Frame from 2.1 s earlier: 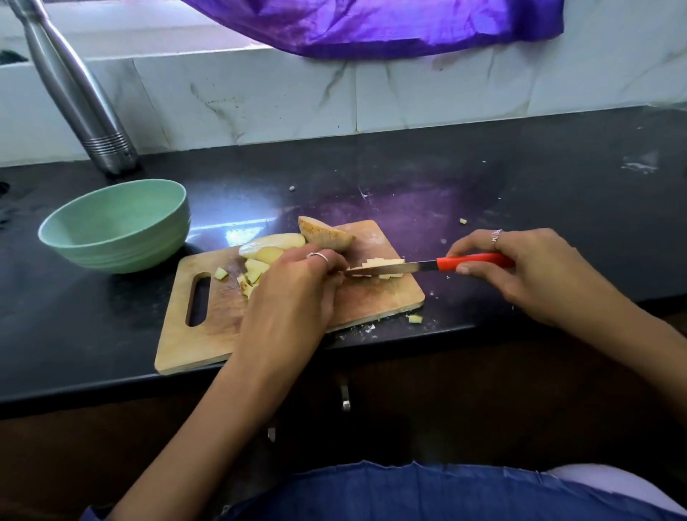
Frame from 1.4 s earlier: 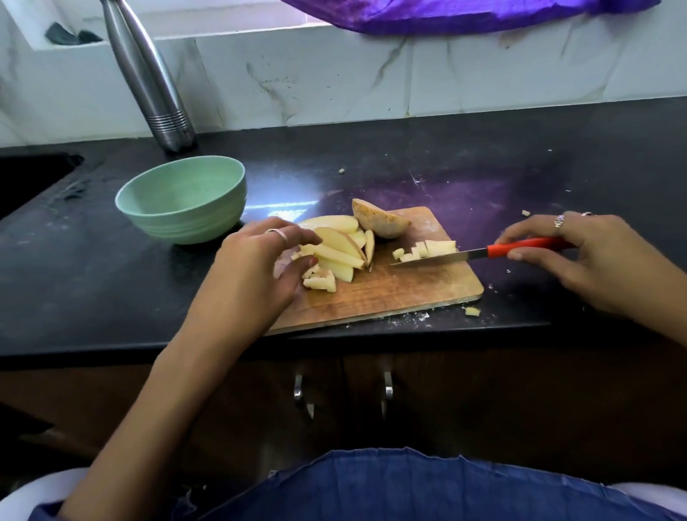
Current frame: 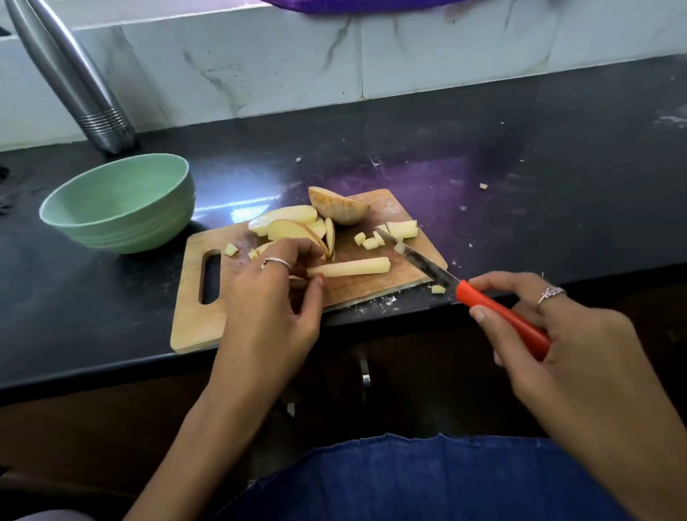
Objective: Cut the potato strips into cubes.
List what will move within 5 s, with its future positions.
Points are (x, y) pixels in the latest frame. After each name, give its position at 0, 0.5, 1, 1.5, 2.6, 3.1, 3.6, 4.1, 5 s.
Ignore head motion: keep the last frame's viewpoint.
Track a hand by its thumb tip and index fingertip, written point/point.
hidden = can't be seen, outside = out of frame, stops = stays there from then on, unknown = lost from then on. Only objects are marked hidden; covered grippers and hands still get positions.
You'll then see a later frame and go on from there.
red-handled knife: (459, 289) (443, 316) (420, 306) (417, 281) (415, 300) (396, 286) (411, 313) (393, 287) (388, 280)
thick potato strip: (348, 267) (363, 270) (362, 270) (356, 275) (356, 273) (351, 275) stops
left hand: (323, 272)/(328, 250) (370, 268)/(361, 259) (371, 266)/(363, 263) (369, 272)/(360, 258) (364, 269)/(361, 258) (363, 273)/(361, 261) (344, 283)/(343, 271) (346, 279)/(346, 266) (356, 273)/(354, 267)
right hand: (471, 318)/(454, 286) (451, 349)/(434, 298) (442, 361)/(425, 313) (439, 332)/(421, 288) (429, 346)/(414, 301) (417, 341)/(405, 293) (433, 329)/(410, 314) (416, 364)/(404, 299) (409, 340)/(397, 286)

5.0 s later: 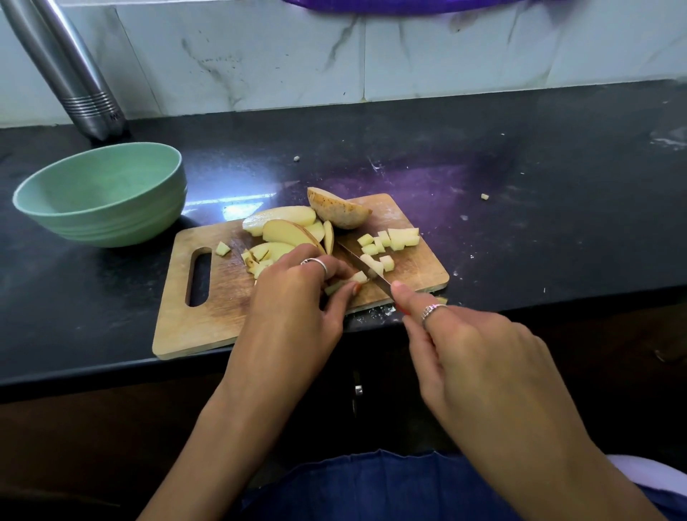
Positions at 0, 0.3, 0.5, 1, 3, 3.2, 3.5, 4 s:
red-handled knife: (389, 290) (411, 300) (410, 315) (380, 285) hidden (390, 317) (425, 327) (524, 302)
left hand: (354, 281)/(353, 275) (357, 278)/(356, 271) (354, 281)/(356, 273) (354, 277)/(356, 269) (337, 283)/(340, 277) (340, 280)/(343, 276) (340, 280)/(345, 271) (350, 263)/(361, 238)
right hand: (408, 354)/(397, 297) (427, 344)/(410, 295) (426, 376)/(409, 318) (411, 392)/(397, 307) unknown

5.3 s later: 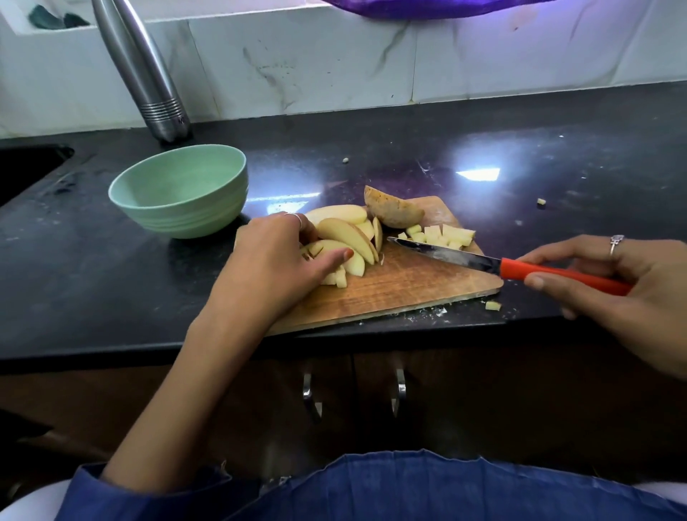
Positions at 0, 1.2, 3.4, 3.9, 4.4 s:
red-handled knife: (502, 269) (503, 273) hidden hidden (431, 273)
potato slice with skin edge: (339, 252) (335, 235) (426, 273) stops
left hand: (351, 246)/(320, 237) (341, 234)/(342, 217) (435, 292)/(415, 263) (430, 292)/(405, 270) (437, 292)/(405, 269)

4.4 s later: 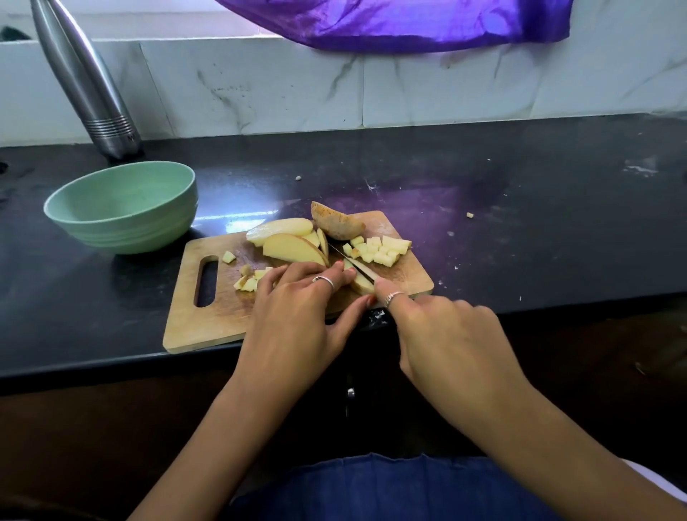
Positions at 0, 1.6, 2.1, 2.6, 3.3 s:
red-handled knife: (370, 279) hidden hidden (380, 306) (381, 303)
potato slice with skin edge: (362, 277) hidden hidden (358, 288) (344, 287)

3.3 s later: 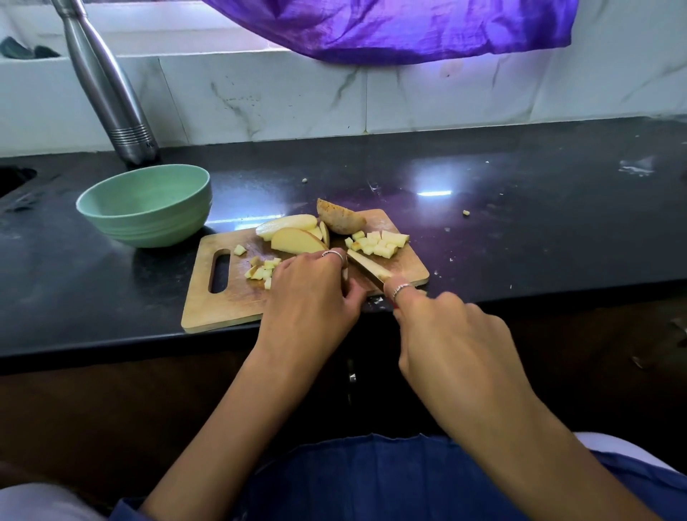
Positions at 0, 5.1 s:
red-handled knife: (378, 286) (344, 305)
left hand: (358, 271)/(349, 266) (312, 282)/(315, 280)
right hand: (395, 299)/(377, 250) (342, 342)/(333, 328)

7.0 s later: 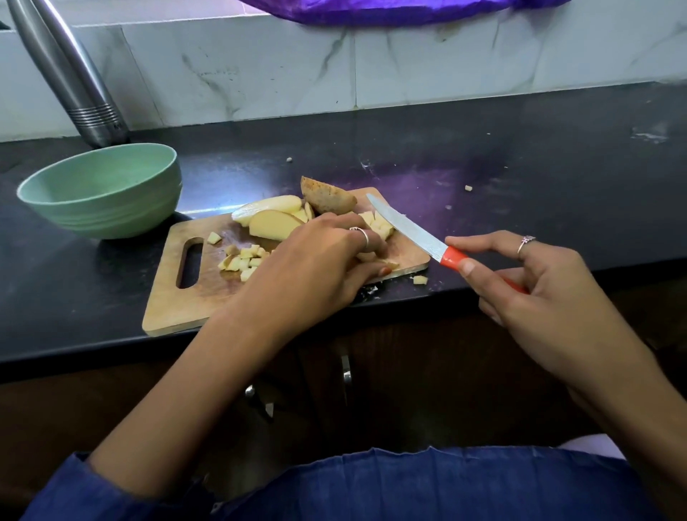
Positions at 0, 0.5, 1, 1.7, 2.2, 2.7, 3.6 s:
red-handled knife: (445, 256) (451, 254) (414, 284) (417, 262) (397, 303) (381, 305) (364, 304)
thin potato strip: (326, 240) (296, 225) (260, 207) (311, 260) (306, 269) (304, 268) (293, 273)
left hand: (390, 263)/(383, 255) (349, 235)/(383, 222) (219, 184)/(238, 166) (284, 271)/(295, 248) (302, 272)/(299, 260) (301, 266)/(300, 256) (292, 272)/(292, 263)
right hand: (456, 257)/(439, 241) (464, 260)/(443, 242) (438, 297)/(421, 279) (433, 277)/(421, 263) (414, 332)/(408, 291) (391, 336)/(394, 312) (379, 327)/(381, 325)

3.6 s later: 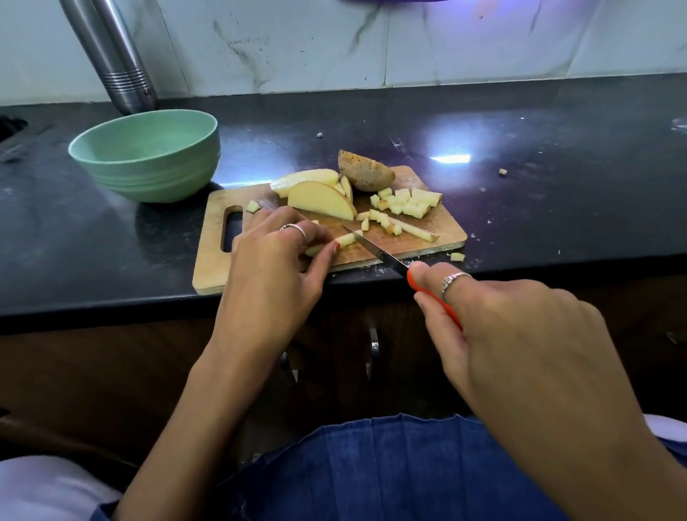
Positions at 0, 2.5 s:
left hand: (334, 242)/(334, 234) (330, 249)/(324, 243)

